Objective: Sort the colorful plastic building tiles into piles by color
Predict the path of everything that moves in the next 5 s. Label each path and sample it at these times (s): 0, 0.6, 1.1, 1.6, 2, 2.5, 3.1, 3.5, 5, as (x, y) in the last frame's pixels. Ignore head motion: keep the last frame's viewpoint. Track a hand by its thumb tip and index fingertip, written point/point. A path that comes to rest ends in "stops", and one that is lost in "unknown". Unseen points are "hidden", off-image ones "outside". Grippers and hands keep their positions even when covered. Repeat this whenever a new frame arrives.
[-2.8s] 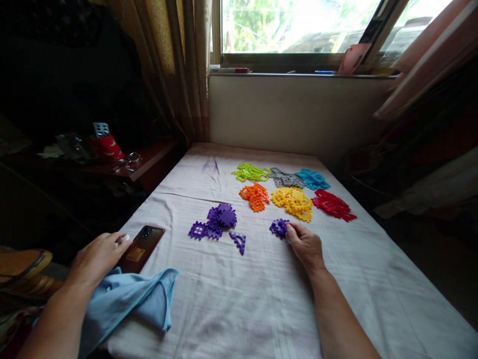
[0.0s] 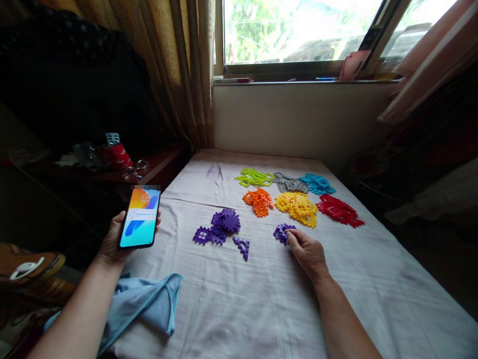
smartphone: (140, 216) (154, 235) (155, 238) (155, 238) hidden hidden hidden hidden hidden
light blue cloth: (138, 306) (138, 306) (138, 314) (130, 292) (161, 254) (159, 247) (148, 247) (148, 243) (166, 240)
purple triangle tile: (243, 247) (243, 247) (243, 247) (243, 247) (243, 247) (243, 247) (243, 247) (243, 247) (292, 227)
left hand: (133, 209)/(151, 206) (163, 237)/(153, 226) (154, 288)/(152, 286) (168, 246)/(161, 251) (164, 213)/(162, 206) (167, 258)/(167, 260) (153, 239)/(152, 228) (159, 243)/(151, 247) (172, 206)/(171, 204)
right hand: (288, 233)/(284, 231) (289, 230)/(285, 229) (287, 232)/(282, 230) (286, 233)/(281, 232) (286, 233)/(282, 231) (285, 234)/(281, 232) (285, 233)/(281, 232) (285, 233)/(281, 231) (293, 230)/(297, 225)

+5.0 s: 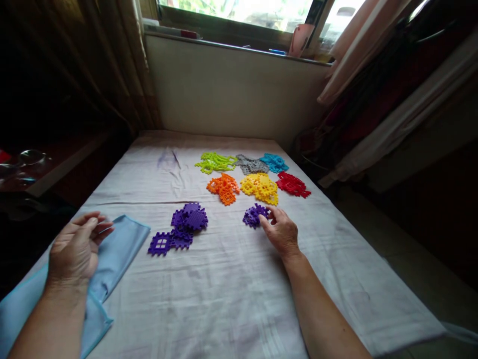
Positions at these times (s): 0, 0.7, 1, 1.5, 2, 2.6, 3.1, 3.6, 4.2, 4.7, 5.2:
light blue cloth: (101, 271) (101, 271) (50, 338) (46, 325) (101, 278) stops
solid purple toothed tile: (196, 219) (196, 219) (196, 219) (196, 219) (196, 219) (201, 215) (257, 208) (249, 203) stops
solid purple square tile: hidden hidden hidden hidden hidden hidden hidden hidden (199, 219) (210, 211) (233, 206)
left hand: (103, 219)/(100, 217) (98, 301)/(109, 285) (79, 316)/(79, 319) (76, 251)/(74, 250) (143, 209)/(143, 209) stops
right hand: (261, 214)/(264, 207) (263, 215)/(261, 210) (261, 217)/(257, 213) (262, 216)/(257, 212) (215, 226)/(209, 221) (204, 221)/(206, 207) (254, 211)/(259, 206) (240, 216)/(237, 212) (202, 229)/(201, 218) (218, 220)/(218, 215) (239, 214)/(240, 208)

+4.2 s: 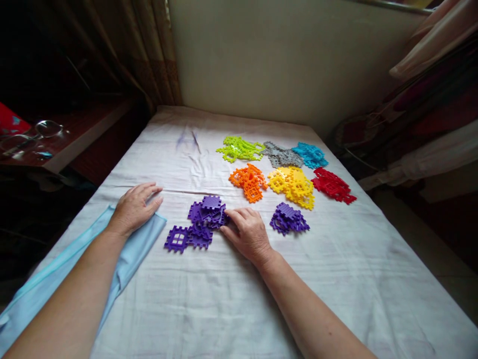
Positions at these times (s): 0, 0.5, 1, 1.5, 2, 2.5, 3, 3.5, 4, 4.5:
solid purple square tile: (223, 219) (240, 213) (266, 209) (264, 207) (275, 208) (275, 208) (275, 208) (275, 208) (275, 208) hidden
small purple openwork tile: hidden (220, 217) (220, 217) (220, 217) (220, 217) (221, 219) (293, 217) hidden hidden hidden
solid purple square tile: (211, 202) (211, 202) (211, 202) (211, 202) (211, 202) (211, 202) (211, 202) (211, 202) (212, 203) (258, 214)
right hand: (222, 226)/(223, 214) (243, 221)/(244, 215) (268, 216)/(270, 209) (270, 212)/(268, 215) (263, 214)/(262, 203) (227, 223)/(224, 220) (289, 216)/(287, 211) (272, 219)/(269, 216) (213, 212)/(212, 199) (259, 224)/(260, 205)

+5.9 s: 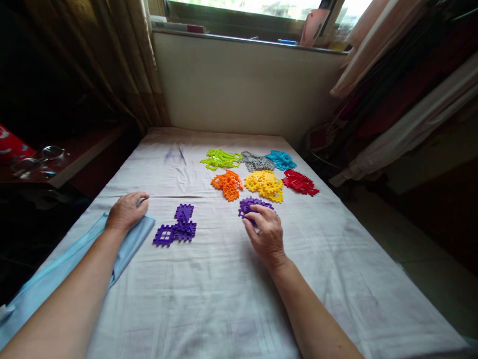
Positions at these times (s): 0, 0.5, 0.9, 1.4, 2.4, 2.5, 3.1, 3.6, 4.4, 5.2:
solid purple square tile: (184, 212) (184, 212) (184, 212) (199, 211) (192, 214) (185, 211) (205, 214) (208, 224) (207, 224) (236, 212)
solid purple square tile: (187, 231) (187, 231) (187, 231) hidden hidden (186, 232) (206, 234) (208, 247) stops
left hand: (146, 202)/(148, 198) (150, 203)/(152, 199) (190, 223)/(183, 213) (207, 212)/(208, 207) (202, 215)/(200, 208) (192, 221)/(188, 209) (206, 216)/(205, 204) (207, 210)/(207, 208) (206, 221)/(208, 219) (234, 205)/(233, 206)
right hand: (245, 218)/(245, 218) (268, 214)/(267, 214) (288, 208)/(283, 208) (290, 191)/(285, 193) (285, 192)/(280, 195) (284, 192)/(279, 195) stops

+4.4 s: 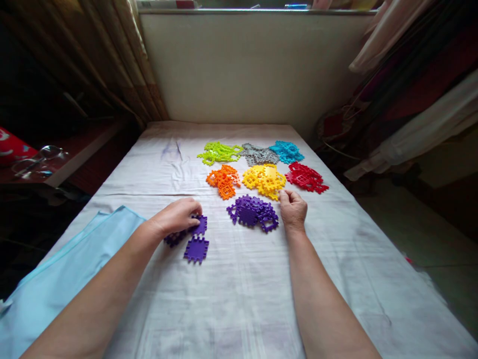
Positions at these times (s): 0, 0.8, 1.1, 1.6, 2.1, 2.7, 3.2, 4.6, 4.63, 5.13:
solid purple square tile: (198, 224) (229, 211) (227, 213) (227, 213) (227, 213) hidden hidden hidden hidden hidden
solid purple square tile: (196, 249) (196, 249) (196, 249) (198, 241) (232, 214) (229, 215) (229, 215) hidden hidden hidden
purple window tile: (173, 238) (173, 238) (173, 238) (173, 238) (173, 238) (174, 236) (183, 228) (217, 233) stops
pile of red tiles: (306, 178) (306, 178) (306, 178) (306, 178) (306, 178) (306, 178) (306, 178) (294, 177) (292, 177) (243, 185)
pile of yellow tiles: (264, 179) (264, 179) (264, 179) (264, 179) (264, 179) (264, 179) (264, 179) (264, 179) (264, 179) (229, 183)
pile of orange tiles: (223, 181) (223, 181) (223, 181) (223, 181) (223, 181) (223, 181) (223, 181) (223, 181) (223, 181) (213, 186)
left hand: (198, 221)/(200, 219) (228, 204)/(228, 205) (210, 211)/(209, 210) (194, 254)/(198, 231) (233, 223)/(228, 203) (185, 238)/(180, 213) (192, 234)/(187, 216) (173, 191)/(173, 188) stops
right hand: (281, 190)/(278, 192) (281, 189)/(277, 192) (281, 190)/(277, 193) (279, 191)/(276, 194) (279, 191)/(276, 194) (278, 191)/(276, 194) (278, 192)/(275, 195) (297, 170)/(295, 170) (293, 171)/(291, 170) (239, 180)/(237, 175)

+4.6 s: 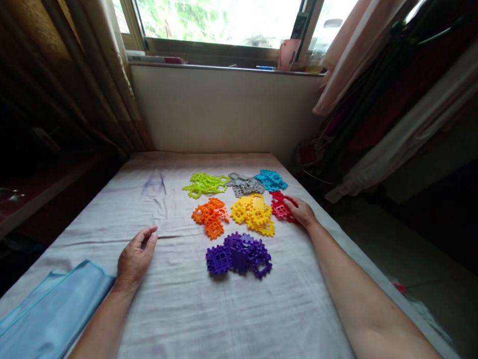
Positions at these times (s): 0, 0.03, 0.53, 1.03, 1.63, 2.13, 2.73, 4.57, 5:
pile of red tiles: (282, 206) (280, 207) (233, 221) (230, 232) (230, 232) (230, 232) (230, 232) (209, 235) (219, 231)
pile of yellow tiles: (252, 213) (252, 213) (218, 219) (215, 228) (215, 228) (215, 228) (215, 228) (180, 222) (178, 228)
pile of orange tiles: (211, 215) (211, 215) (200, 222) (198, 227) (198, 227) (198, 227) (198, 227) (174, 239) (171, 220)
pile of blue tiles: (270, 179) (270, 179) (270, 179) (268, 181) (216, 199) (189, 196) stops
pile of gray tiles: (245, 184) (245, 184) (245, 184) (247, 186) (205, 191) (205, 194) (193, 212) hidden hidden
pile of lime green tiles: (205, 184) (205, 184) (205, 184) (205, 184) (205, 184) (191, 188) (153, 207) (153, 207) (161, 211)
pile of purple tiles: (240, 255) (240, 255) (240, 255) (240, 255) (240, 255) (240, 255) (240, 255) (178, 243) (179, 260)
left hand: (155, 234)/(155, 229) (155, 234)/(156, 229) (155, 237)/(157, 230) (153, 237)/(153, 230) (149, 235)/(150, 228) (149, 236)/(150, 229) (151, 235)/(151, 227) (162, 234)/(163, 206) (161, 199)/(161, 197)
right hand: (284, 201)/(283, 200) (281, 202)/(279, 200) (228, 218)/(226, 211) (263, 172)/(267, 170) (205, 201)/(204, 193) (194, 179)/(204, 177) (221, 186)/(220, 180) unknown

